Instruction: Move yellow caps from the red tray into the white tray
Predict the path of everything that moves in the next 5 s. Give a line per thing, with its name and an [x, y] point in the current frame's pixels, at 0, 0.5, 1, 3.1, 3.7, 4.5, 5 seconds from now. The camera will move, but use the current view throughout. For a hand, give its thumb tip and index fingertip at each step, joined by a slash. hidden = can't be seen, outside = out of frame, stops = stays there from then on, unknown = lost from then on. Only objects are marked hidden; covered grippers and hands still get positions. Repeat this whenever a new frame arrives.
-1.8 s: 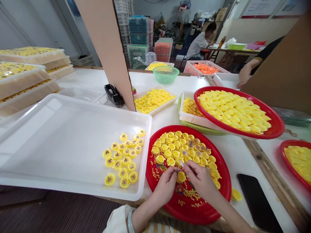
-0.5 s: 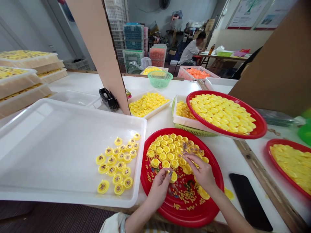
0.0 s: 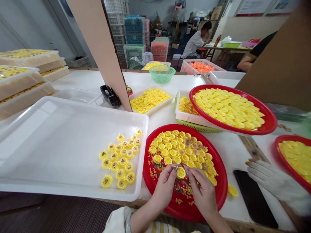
yellow plastic cap: [181, 173] [179, 172] [180, 174] [108, 131] [113, 137] stops
yellow plastic cap: [168, 161] [168, 161] [168, 161] [168, 161] [168, 161] [175, 174] [171, 173]
left hand: [178, 167]/[181, 168] [179, 168]/[181, 166] [176, 170]/[177, 166] [116, 130]/[112, 129] [148, 156]/[148, 151] [173, 178]/[174, 168] [172, 178]/[172, 170]

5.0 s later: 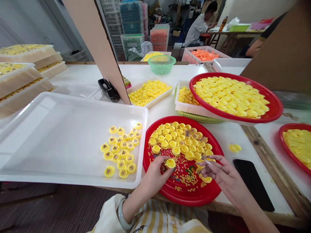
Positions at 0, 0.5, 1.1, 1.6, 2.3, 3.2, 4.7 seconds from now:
yellow plastic cap: [171, 163] [163, 163] [168, 168] [174, 169] [178, 168] [169, 169] [153, 155]
left hand: [171, 168]/[171, 160] [165, 168]/[165, 159] [168, 173]/[170, 165] [174, 175]/[176, 165] [172, 173]/[177, 164] [169, 171]/[170, 165] [157, 157]/[155, 151]
right hand: [209, 163]/[207, 159] [167, 169]/[172, 160] [180, 167]/[181, 173] [183, 167]/[185, 165] [184, 190]/[190, 174] [185, 157]/[186, 169] [162, 165]/[164, 158]

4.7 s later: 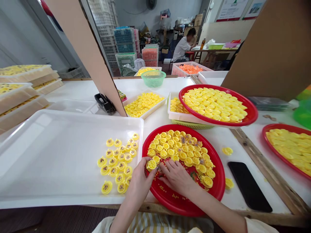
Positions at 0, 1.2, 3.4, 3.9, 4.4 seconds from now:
yellow plastic cap: [152, 165] [178, 179] [164, 178] [101, 132] [118, 132]
left hand: [156, 166]/[154, 161] [174, 187]/[182, 174] unknown
right hand: [161, 175]/[162, 168] [180, 181]/[180, 175] [176, 192]/[172, 172] unknown

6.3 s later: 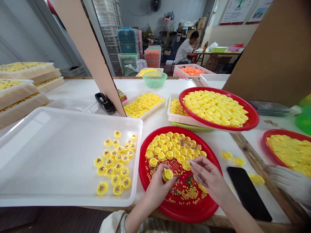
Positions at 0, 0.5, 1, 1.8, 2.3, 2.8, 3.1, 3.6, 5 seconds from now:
yellow plastic cap: [168, 174] [173, 175] [176, 178] [179, 184] [176, 181] [144, 183] [80, 162] [87, 168] [87, 168]
left hand: [175, 178]/[172, 171] [177, 180]/[175, 172] [177, 184]/[181, 176] [182, 187]/[184, 176] [176, 188]/[176, 169] [138, 181]/[144, 174] [85, 159]/[84, 159] [144, 166]/[146, 156] [186, 171]/[186, 172]
right hand: [191, 164]/[194, 167] [185, 171]/[187, 175] [181, 177]/[182, 183] [186, 184]/[181, 181] [182, 186]/[178, 176] [162, 182]/[157, 173] [181, 147]/[182, 138] [186, 148]/[182, 141] [226, 175]/[223, 172]

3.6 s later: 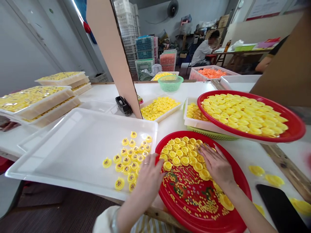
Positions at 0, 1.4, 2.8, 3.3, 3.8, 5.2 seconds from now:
yellow plastic cap: [168, 166] [168, 166] [168, 166] [166, 167] [173, 171] [177, 176]
yellow plastic cap: hidden hidden [184, 175] [175, 163] [179, 167] [191, 172]
left hand: [159, 168]/[160, 159] [203, 180]/[203, 181] [175, 179]/[170, 165] [163, 175]/[165, 162] [172, 175]/[174, 170] [181, 179]/[179, 172]
right hand: [203, 155]/[198, 148] [254, 192]/[250, 188] [190, 176]/[189, 174] [179, 165]/[175, 162] [188, 173]/[179, 168] [196, 174]/[197, 173]

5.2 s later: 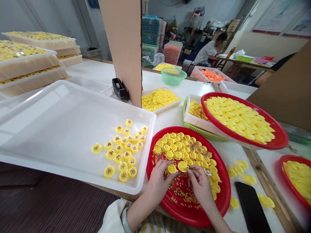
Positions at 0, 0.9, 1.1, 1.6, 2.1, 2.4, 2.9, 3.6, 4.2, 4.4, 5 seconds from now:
yellow plastic cap: [172, 169] [179, 172] [182, 174] [191, 180] [191, 182] [187, 181] [167, 174] [95, 138] [96, 142] stops
yellow plastic cap: [183, 166] [181, 168] [182, 174] [181, 168] stops
yellow plastic cap: hidden hidden hidden [172, 155] [172, 155] [172, 155] [172, 155] [172, 155] [172, 155] [174, 158] [174, 164]
left hand: [175, 173]/[174, 165] [181, 169]/[180, 162] [178, 169]/[185, 164] [194, 184]/[192, 171] [198, 180]/[196, 174] [189, 180]/[186, 166] [163, 166]/[165, 163] [99, 133]/[97, 137] [171, 160]/[169, 154] [171, 160]/[169, 155] [171, 167]/[170, 162]
right hand: [189, 169]/[189, 168] [205, 185]/[201, 179] [198, 181]/[197, 178] [196, 188]/[203, 183] [195, 188]/[204, 185] [193, 181]/[200, 171] [181, 182]/[182, 167] [213, 164]/[207, 158] [212, 180]/[210, 176] [210, 183]/[207, 177] [195, 176]/[190, 169]

